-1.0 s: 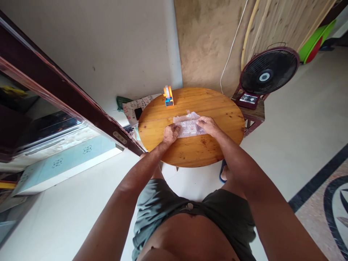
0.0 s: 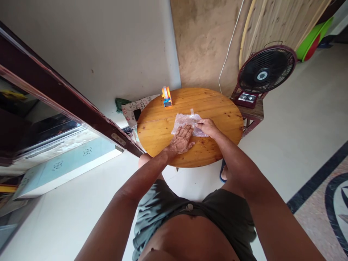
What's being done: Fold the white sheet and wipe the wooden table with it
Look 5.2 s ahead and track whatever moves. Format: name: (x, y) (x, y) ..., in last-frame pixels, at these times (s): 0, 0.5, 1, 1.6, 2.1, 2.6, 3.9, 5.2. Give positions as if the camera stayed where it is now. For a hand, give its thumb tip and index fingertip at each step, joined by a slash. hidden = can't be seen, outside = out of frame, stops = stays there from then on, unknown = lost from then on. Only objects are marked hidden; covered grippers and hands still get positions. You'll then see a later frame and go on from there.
left hand: (194, 143)/(193, 129) (194, 143)/(195, 129) (195, 143)/(196, 130) (199, 142)/(196, 132) (196, 139)/(195, 128) (195, 135)/(195, 130) (191, 137)/(195, 131) (183, 138)/(188, 129)
right hand: (196, 125)/(195, 126) (205, 123)/(210, 120) (199, 130)/(204, 129) (199, 126)/(199, 128) (195, 123)/(197, 125) (198, 123)/(199, 125) (193, 121)/(194, 123) (191, 128)/(188, 128)

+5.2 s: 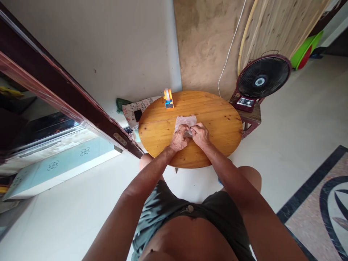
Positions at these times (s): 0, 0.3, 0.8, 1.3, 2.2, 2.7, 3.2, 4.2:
left hand: (184, 139)/(189, 130) (186, 138)/(191, 128) (179, 134)/(169, 128) (180, 133)/(172, 129) (182, 130)/(178, 129) (182, 130)/(179, 130) (184, 128)/(182, 130) (191, 125)/(191, 128)

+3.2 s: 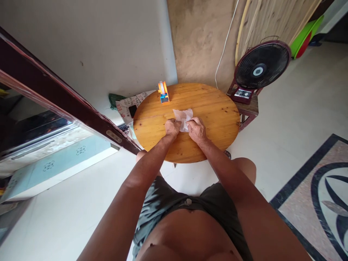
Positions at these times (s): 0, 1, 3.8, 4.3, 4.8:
left hand: (181, 123)/(179, 125) (187, 120)/(188, 123) (191, 128)/(190, 126) stops

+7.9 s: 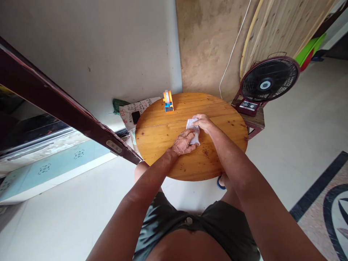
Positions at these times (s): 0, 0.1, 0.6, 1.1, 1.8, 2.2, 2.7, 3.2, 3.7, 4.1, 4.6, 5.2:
white translucent wrapping sheet: (193, 130) (193, 130) (193, 132) (193, 138) (192, 140) (192, 140) (192, 140) (193, 132) stops
left hand: (197, 145)/(196, 138) (197, 145)/(196, 137) (196, 145)/(195, 137) (192, 145)/(194, 137) (189, 143)/(191, 139) (190, 143)/(191, 133) (189, 143)/(192, 135) (195, 136)/(193, 127) stops
right hand: (191, 125)/(192, 120) (191, 124)/(192, 119) (190, 127)/(189, 122) (191, 134)/(189, 133) (196, 139)/(190, 137) (197, 142)/(191, 143) (196, 143)/(190, 143) (197, 131)/(192, 129) (197, 131)/(191, 129) (197, 133)/(191, 132) (198, 136)/(192, 135) (200, 133)/(200, 126)

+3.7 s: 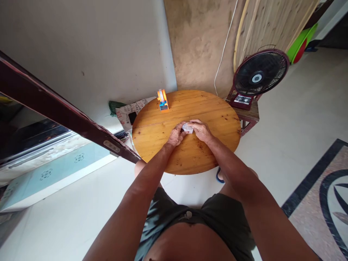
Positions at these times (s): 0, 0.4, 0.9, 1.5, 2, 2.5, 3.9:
right hand: (191, 126)/(186, 125) (192, 129)/(186, 128) (193, 132)/(187, 131) (194, 128)/(194, 122) (190, 133)/(190, 122) (192, 133)/(191, 120) (192, 132)/(187, 129)

